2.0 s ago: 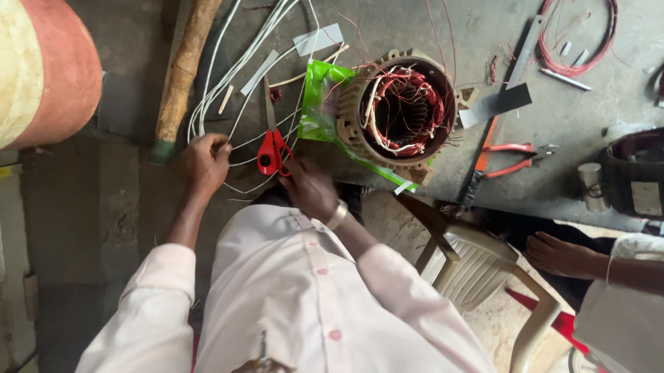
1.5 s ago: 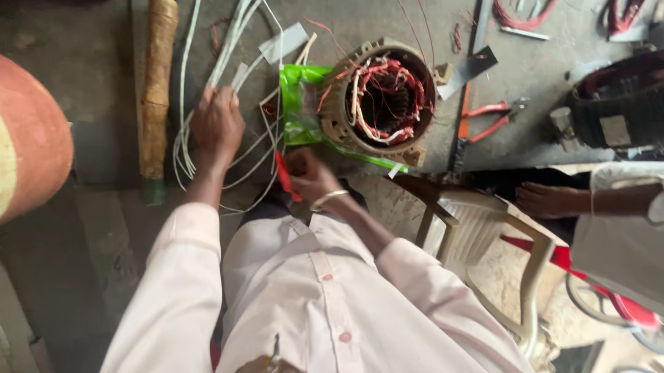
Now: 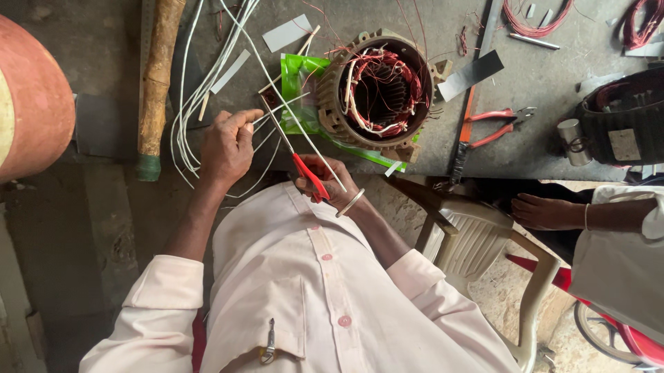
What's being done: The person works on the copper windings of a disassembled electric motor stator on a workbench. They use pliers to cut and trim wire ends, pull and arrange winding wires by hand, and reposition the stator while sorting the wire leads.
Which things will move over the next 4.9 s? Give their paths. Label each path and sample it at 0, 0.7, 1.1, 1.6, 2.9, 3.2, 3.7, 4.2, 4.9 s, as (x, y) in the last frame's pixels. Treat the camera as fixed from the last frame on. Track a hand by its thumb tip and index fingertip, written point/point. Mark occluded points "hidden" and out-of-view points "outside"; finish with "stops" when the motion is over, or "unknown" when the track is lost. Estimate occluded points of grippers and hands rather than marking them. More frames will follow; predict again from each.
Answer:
red-handled scissors: (298, 160) (276, 180) (254, 171) (262, 168) (259, 134) stops
long white sleeving strands: (213, 98) (204, 99) (208, 96) (196, 96) stops
short white sleeve piece: hidden (181, 100) (184, 118) (178, 119) (439, 193) (448, 181) (452, 174) (481, 159) (486, 132)
thin copper lead wire: hidden hidden hidden hidden (401, 119) (404, 113) (469, 75) (442, 138) (451, 133)
left hand: (250, 124)/(258, 112) (180, 97)/(182, 95) (188, 118)/(185, 118) (176, 120)/(173, 117) (416, 133)/(415, 122) (405, 128)/(401, 129) (455, 88)/(462, 84) (431, 146)/(440, 139) (446, 139)/(454, 128)
right hand: (299, 183)/(294, 161) (292, 196)/(274, 186) (269, 179)/(248, 177) (259, 190)/(262, 166) (453, 194)/(444, 188) (462, 183)/(451, 176) (465, 176)/(457, 169) (476, 161)/(481, 147) (471, 133)/(490, 115)

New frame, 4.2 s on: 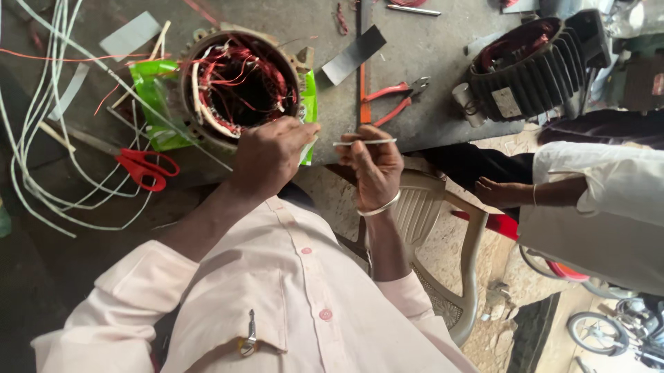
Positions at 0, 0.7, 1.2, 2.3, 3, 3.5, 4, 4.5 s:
short white sleeve piece: (364, 142) (354, 117) (349, 115) (286, 126) hidden hidden hidden hidden
thin copper lead wire: (314, 128) (312, 125) (311, 126) (304, 114) hidden hidden hidden hidden
left hand: (305, 139)/(313, 130) (312, 131)/(317, 119) (312, 130)/(314, 120) (259, 135)/(265, 122) (270, 265)/(279, 218) (255, 284)/(282, 258) (247, 283)/(265, 264) (235, 248)/(261, 202)
right hand: (358, 145)/(363, 130) (340, 119)/(354, 98) (337, 121)/(345, 100) (278, 138)/(281, 127) (228, 298)/(211, 253) (238, 277)/(206, 251) (224, 279)/(195, 250) (254, 243)/(243, 231)

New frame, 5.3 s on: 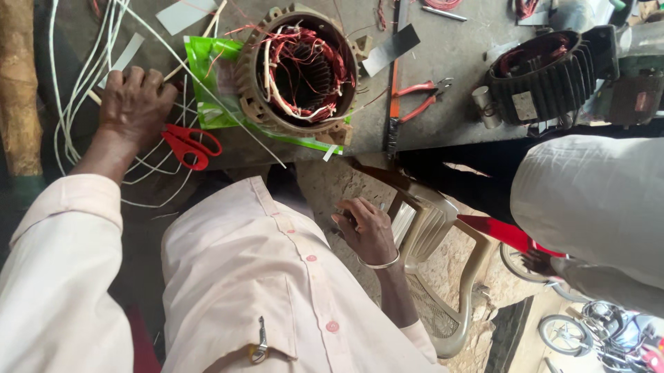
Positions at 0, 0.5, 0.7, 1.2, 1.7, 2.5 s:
short white sleeve piece: (149, 99) (132, 102) (246, 171) (384, 167) (405, 149) (403, 122)
left hand: (167, 90)/(167, 92) (123, 110)/(121, 108) (246, 180)/(243, 169) (338, 99)/(350, 85) (338, 65)/(333, 68) (342, 71)/(340, 72)
right hand: (335, 218)/(340, 206) (330, 210)/(335, 197) (315, 200)/(312, 181) (390, 169)/(377, 161) (405, 149)/(391, 145) (402, 119)/(387, 116)

